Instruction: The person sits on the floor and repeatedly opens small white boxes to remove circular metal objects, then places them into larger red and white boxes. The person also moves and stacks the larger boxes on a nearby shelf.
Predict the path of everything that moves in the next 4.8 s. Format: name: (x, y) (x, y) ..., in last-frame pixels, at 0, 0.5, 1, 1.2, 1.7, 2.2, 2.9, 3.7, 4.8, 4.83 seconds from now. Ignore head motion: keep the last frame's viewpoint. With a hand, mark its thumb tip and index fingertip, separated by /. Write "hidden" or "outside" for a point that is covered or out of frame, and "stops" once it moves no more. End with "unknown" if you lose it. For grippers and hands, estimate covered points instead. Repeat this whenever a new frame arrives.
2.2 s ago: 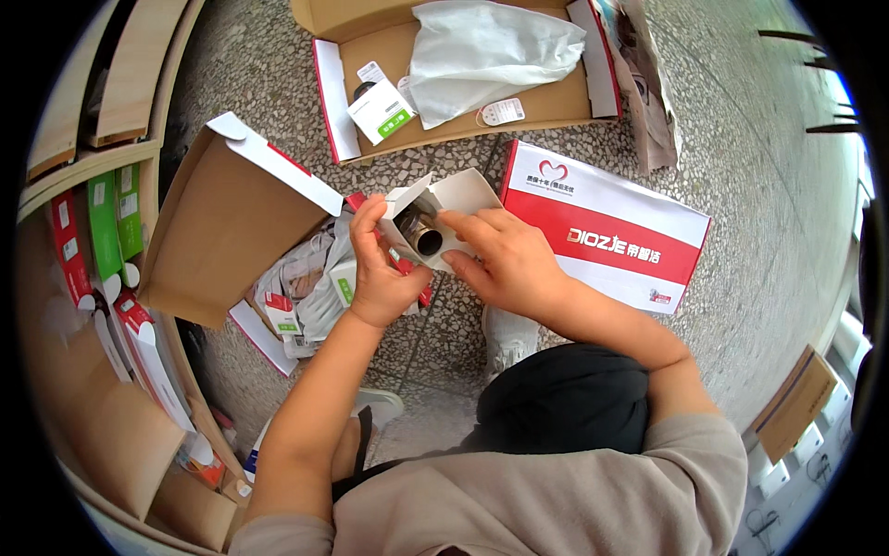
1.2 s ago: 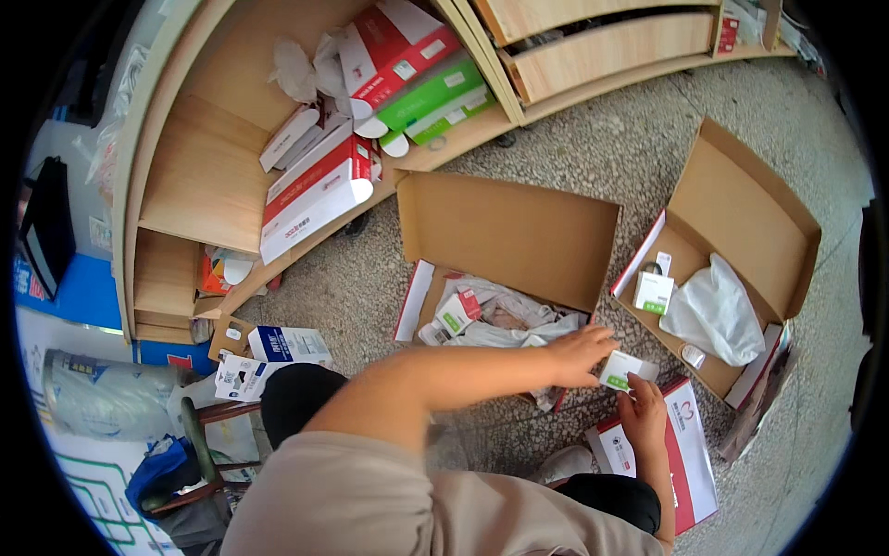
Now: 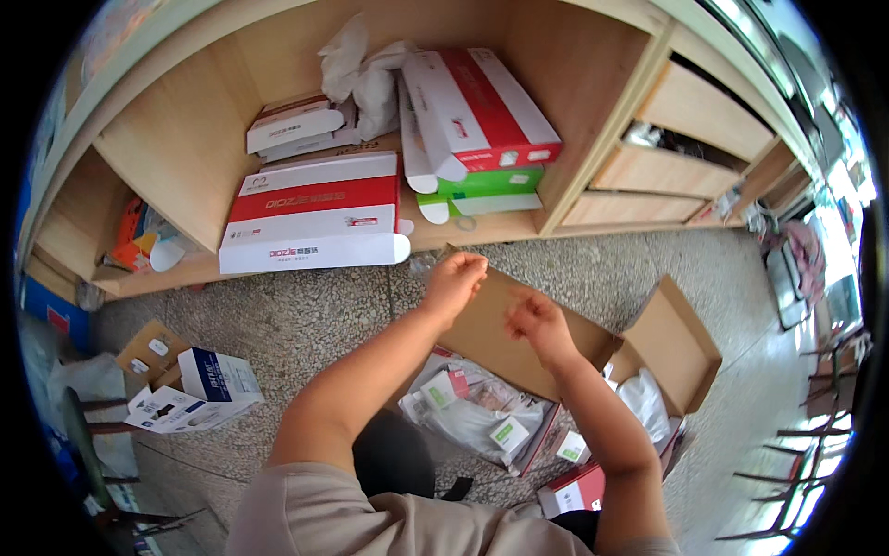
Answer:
large red and white DIOZJE box: (479, 108) (476, 103) (469, 199) (477, 272) (473, 411) (471, 394) (505, 401) (486, 385) stops
small white box with green label: hidden hidden hidden hidden hidden hidden (459, 382) (452, 383) (550, 422) (547, 419)
left hand: (486, 262)/(487, 265) (435, 232)/(437, 237) (359, 214)/(386, 219) (310, 226)/(352, 224) (373, 386)/(376, 375) (376, 360)/(376, 358) (469, 261)/(475, 235) (425, 394)/(451, 354) (514, 438)/(541, 408) (512, 437)/(538, 406)
right hand: (515, 311)/(511, 297) (485, 141)/(479, 144) (547, 263)/(536, 248) (601, 374)/(579, 352) (531, 475)/(536, 452) (526, 446)/(524, 445) (541, 468)/(541, 463) (533, 455)/(534, 439) (534, 438)/(531, 416) (534, 436)/(530, 416)

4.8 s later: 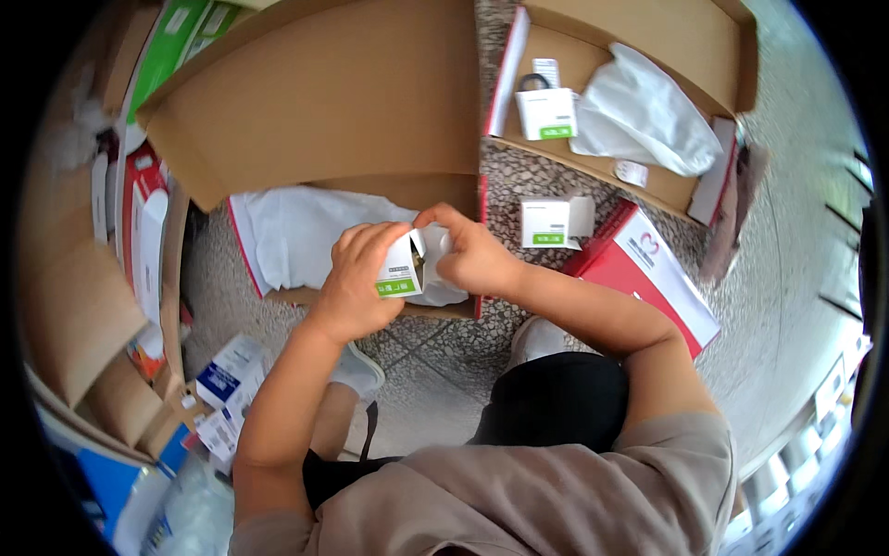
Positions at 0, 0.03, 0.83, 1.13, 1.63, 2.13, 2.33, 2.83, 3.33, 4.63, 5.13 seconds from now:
small white box with green label: (401, 263) (394, 261) (402, 243) (401, 252) (403, 241) (387, 232) (398, 236) (403, 245) (410, 263) (396, 243) (396, 243)
grey metal ring: hidden hidden hidden hidden hidden hidden hidden hidden hidden (445, 282) (491, 248)
left hand: (397, 290)/(403, 227) (393, 290)/(395, 228) (412, 278)/(369, 208) (409, 281)/(365, 207) (405, 263)/(380, 232) (405, 261)/(330, 212) (408, 264)/(363, 222) (413, 277)/(394, 242) (420, 298)/(388, 231) (411, 268)/(386, 224) (480, 250)/(481, 248)
right hand: (445, 264)/(422, 232) (443, 261)/(418, 233) (438, 280)/(433, 268) (438, 304)/(438, 298) (422, 272)/(413, 236) (410, 248)/(402, 231) (411, 242)/(413, 235) (416, 257)/(418, 249) (421, 282)/(420, 274) (462, 306)/(457, 290) (539, 245)/(578, 207)

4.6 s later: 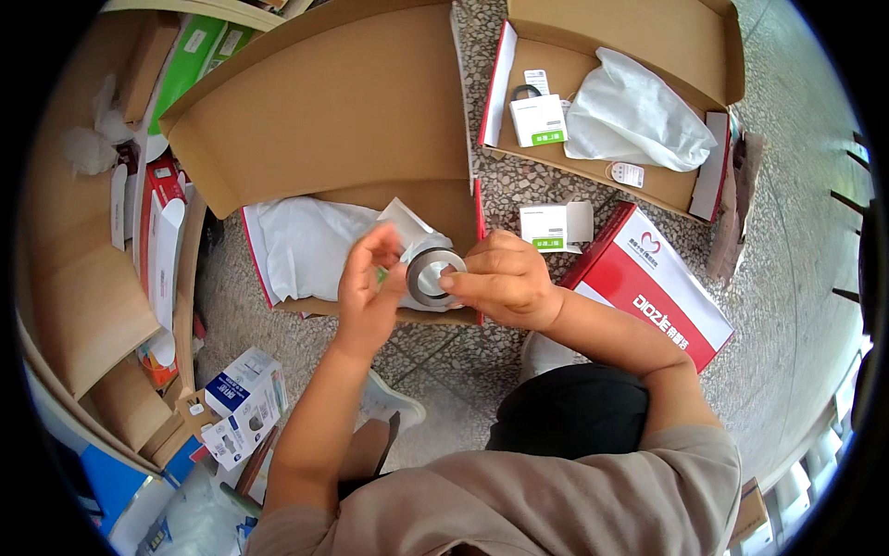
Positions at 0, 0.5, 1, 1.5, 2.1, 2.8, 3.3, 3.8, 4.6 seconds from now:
small white box with green label: (549, 228) (554, 226) (547, 227) (560, 248) (640, 306) (627, 327) (663, 331) stops
grey metal ring: (436, 277) (485, 249) (534, 219) (542, 229) (639, 317) (617, 299) (577, 311) (555, 299) (561, 310)
grey metal ring: hidden hidden hidden hidden hidden (652, 325) (617, 319) (592, 310) (596, 310)
left hand: (408, 268)/(384, 227) (473, 250)/(476, 250) (525, 214)/(533, 221) (524, 219)/(539, 228) (630, 324)/(631, 306) (616, 298)/(608, 294) (561, 313)/(565, 311) (539, 303)/(543, 298) (550, 320)/(550, 305)
right hand: (455, 301)/(446, 282) (538, 251)/(575, 211) (556, 239)/(545, 221) (567, 248)/(561, 242) (626, 297)/(629, 280) (649, 343)/(659, 330) (625, 340)/(638, 312) (604, 333)/(607, 290) (605, 327)/(610, 291)

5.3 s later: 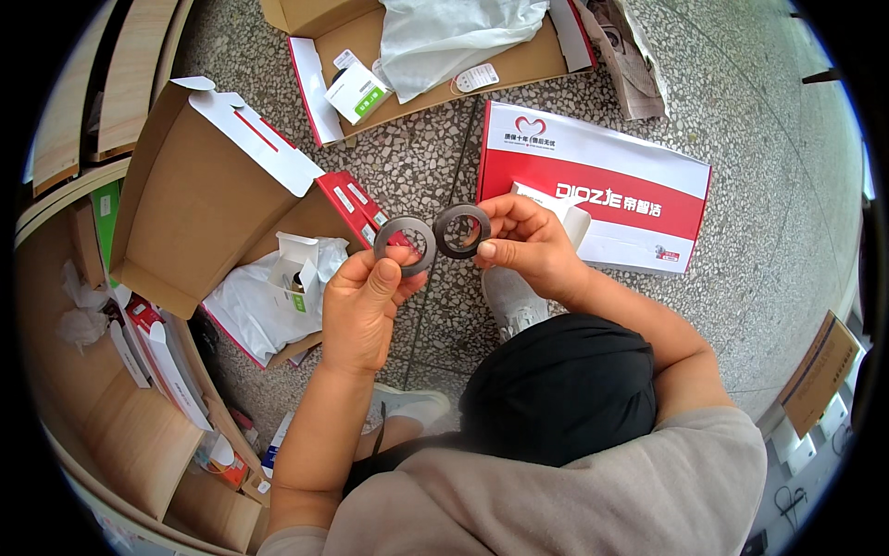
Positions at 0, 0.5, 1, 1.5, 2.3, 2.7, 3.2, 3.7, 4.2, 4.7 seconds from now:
grey metal ring: (404, 246) (394, 239) (425, 227) (434, 237) (434, 262) (421, 252) (399, 251) (405, 244) (483, 241) (498, 238)
grey metal ring: (461, 231) (458, 230) (451, 240) (459, 249) (459, 267) (451, 271) (455, 249) (468, 248) (601, 243) (554, 212)
left hand: (387, 262)/(399, 250) (380, 241)/(395, 234) (421, 237)/(427, 237) (429, 253)/(436, 243) (444, 284)/(435, 266) (419, 269)/(425, 248) (382, 273)/(397, 245) (393, 254)/(403, 238) (468, 234)/(479, 235) (486, 230)/(497, 234)
right hand: (481, 247)/(471, 214) (481, 243)/(466, 216) (475, 245)/(462, 227) (482, 244)/(471, 244) (472, 280)/(468, 264) (466, 261)/(465, 257) (472, 226)/(466, 231) (486, 225)/(478, 228) (616, 244)/(610, 242) (564, 212)/(566, 213)

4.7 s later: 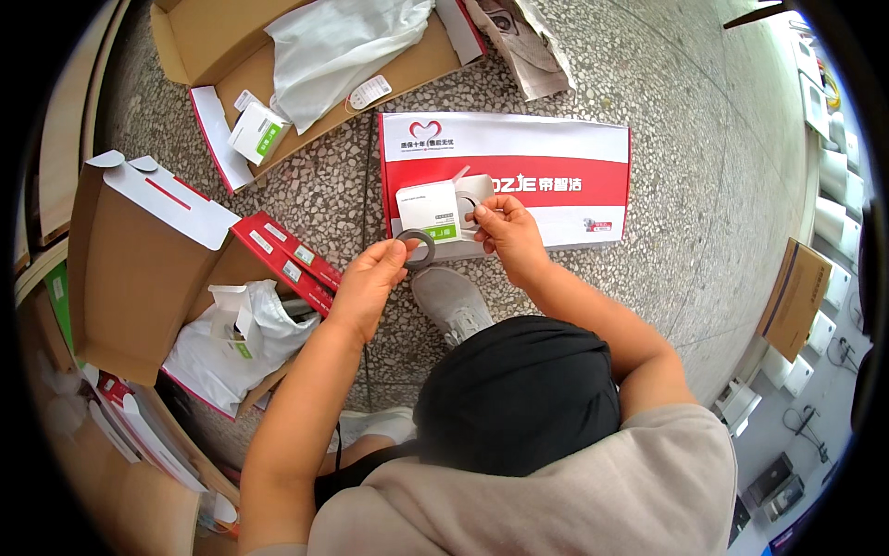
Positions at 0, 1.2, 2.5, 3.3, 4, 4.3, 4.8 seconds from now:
small white box with green label: (233, 322) (233, 322) (233, 322) (233, 322) (253, 299) (256, 285) (258, 266)
grey metal ring: (414, 249) (401, 237) (361, 251) (261, 319) (225, 320) (234, 299) (250, 280)
grey metal ring: (468, 210) (440, 204) hidden hidden hidden hidden hidden
left hand: (399, 244)/(413, 245) (386, 232)/(400, 223) (335, 254)/(357, 246) (272, 346)/(216, 333) (280, 323)/(220, 301) (282, 299)/(222, 287) (284, 290)/(220, 275)
right hand: (478, 208)/(481, 208) (447, 201)/(456, 198) (451, 250)/(437, 246) (268, 316)/(264, 302) (246, 320)/(227, 305) (249, 299)/(239, 283) (257, 267)/(262, 255)

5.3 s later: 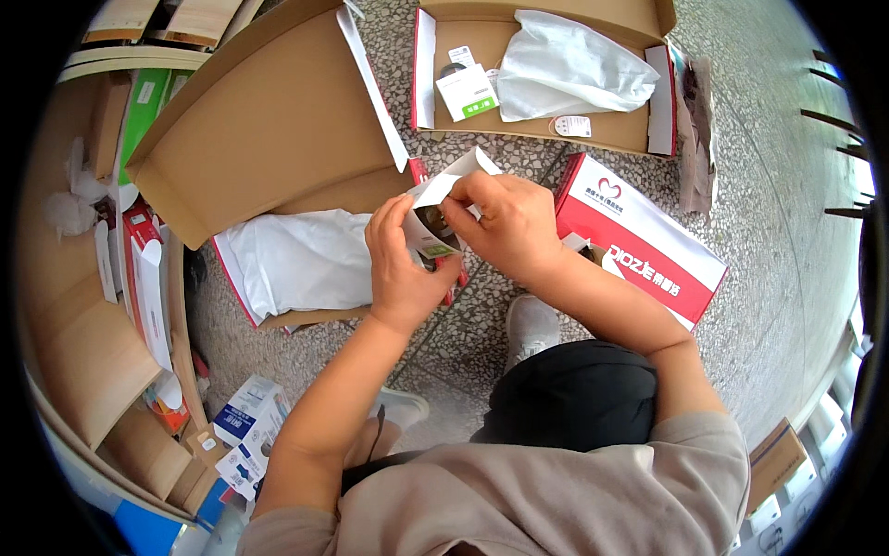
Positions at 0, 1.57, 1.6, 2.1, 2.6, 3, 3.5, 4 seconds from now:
small white box with green label: (442, 213) (448, 224) (447, 224) (432, 289) (395, 256) (396, 198) (406, 199) (406, 199)
left hand: (451, 254)/(409, 200) (457, 254)/(433, 191) (457, 253)/(433, 191) (447, 315)/(414, 247) (338, 284)/(288, 240) (209, 293)/(187, 279) (161, 213)/(194, 194) (182, 251)/(196, 228)
right hand: (448, 206)/(462, 198) (476, 242)/(460, 197) (475, 242)/(459, 196) (465, 317)/(444, 258) (411, 272)/(423, 207) (425, 228)/(417, 187) (469, 185)/(474, 180) (422, 145)/(427, 139)

